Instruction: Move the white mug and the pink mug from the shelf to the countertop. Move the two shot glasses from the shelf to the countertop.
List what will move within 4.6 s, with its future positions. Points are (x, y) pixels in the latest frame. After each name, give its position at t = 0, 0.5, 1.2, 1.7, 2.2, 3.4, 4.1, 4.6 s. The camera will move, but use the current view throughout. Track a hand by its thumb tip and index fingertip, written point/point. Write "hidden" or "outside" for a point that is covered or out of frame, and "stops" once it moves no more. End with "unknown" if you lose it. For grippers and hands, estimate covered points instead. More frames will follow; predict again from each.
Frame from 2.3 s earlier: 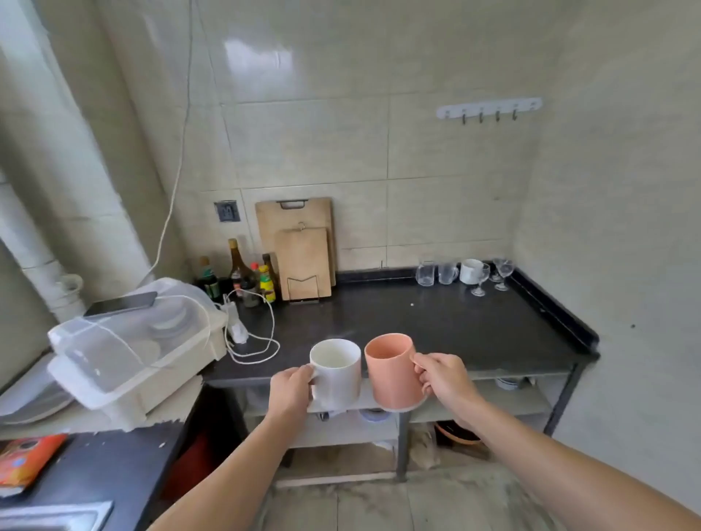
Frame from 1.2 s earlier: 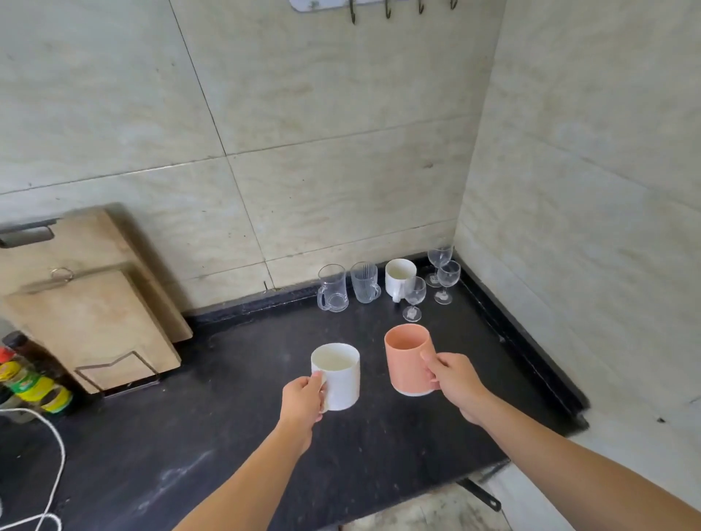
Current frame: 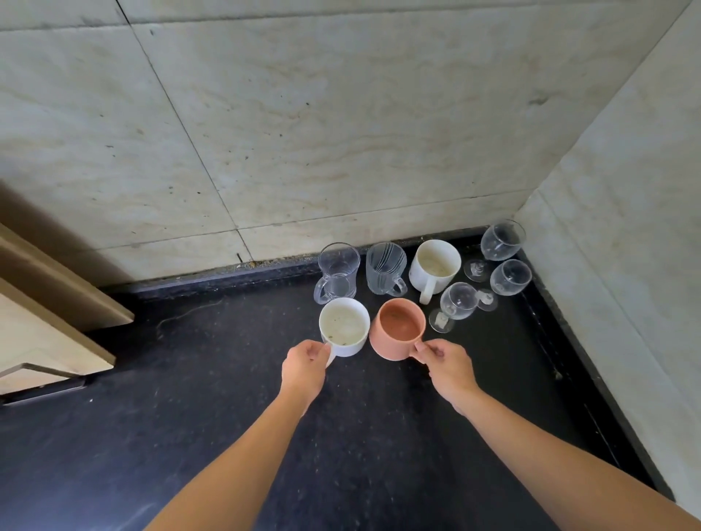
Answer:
left hand: (324, 344)/(326, 349) (283, 463)/(287, 465) unknown
right hand: (417, 343)/(415, 351) (371, 396)/(367, 384) unknown

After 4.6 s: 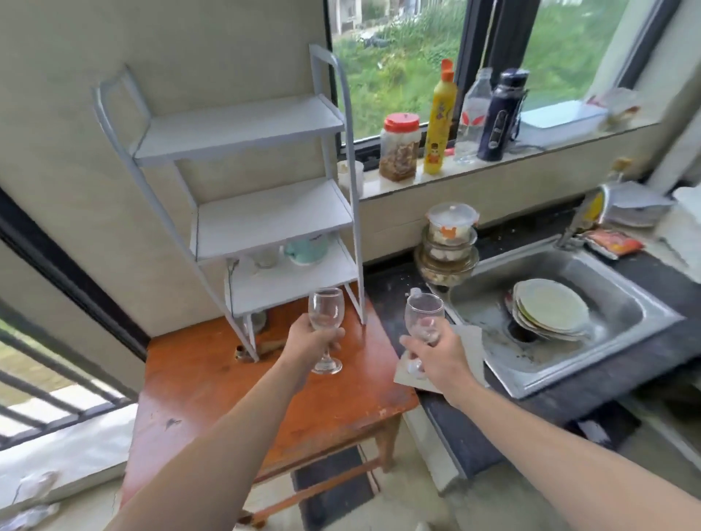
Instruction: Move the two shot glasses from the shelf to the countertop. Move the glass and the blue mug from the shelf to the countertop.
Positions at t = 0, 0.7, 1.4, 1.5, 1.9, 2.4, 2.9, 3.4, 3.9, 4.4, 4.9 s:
small stemmed shot glass: (325, 326) outside outside outside hidden hidden hidden outside outside outside hidden
small stemmed shot glass: (423, 331) outside hidden hidden hidden hidden hidden hidden hidden hidden hidden
left hand: (344, 335)/(331, 325) outside outside unknown
right hand: (402, 340)/(415, 326) outside unknown

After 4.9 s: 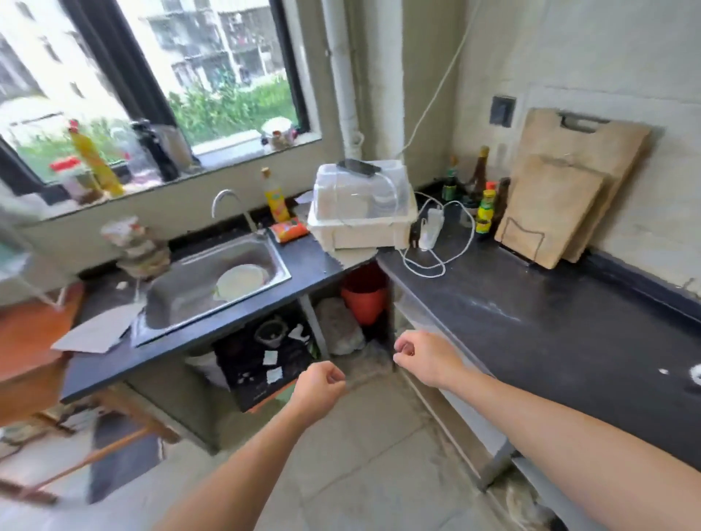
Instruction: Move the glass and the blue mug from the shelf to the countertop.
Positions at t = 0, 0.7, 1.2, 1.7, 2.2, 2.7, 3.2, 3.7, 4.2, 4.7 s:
blue-green mug: hidden outside outside outside outside outside outside outside outside (49, 305)
left hand: (341, 387)/(345, 386) (48, 391)/(46, 389) outside outside outside outside outside outside outside outside
right hand: (395, 358)/(395, 353) (88, 340)/(91, 335) outside outside outside outside outside outside outside (22, 297)/(11, 317)

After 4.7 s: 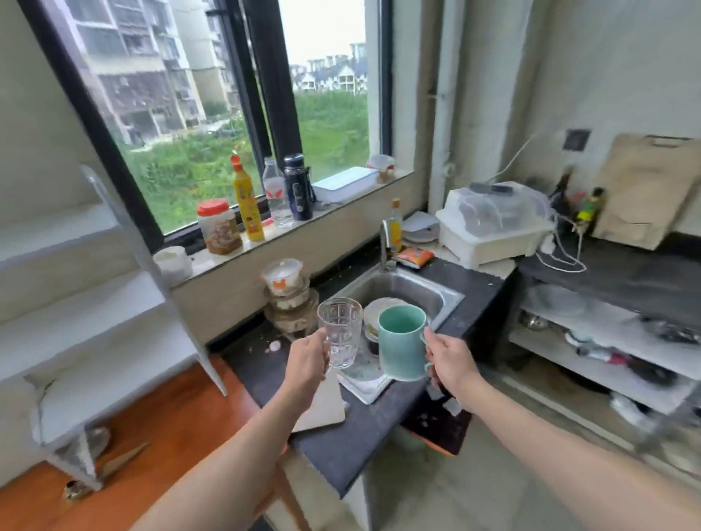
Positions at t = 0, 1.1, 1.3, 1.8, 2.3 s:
clear patterned glass mug: (340, 332) outside outside outside outside
blue-green mug: (403, 343) outside outside outside outside
left hand: (324, 332)/(323, 354) outside outside outside outside
right hand: (426, 329)/(428, 354) outside outside outside outside

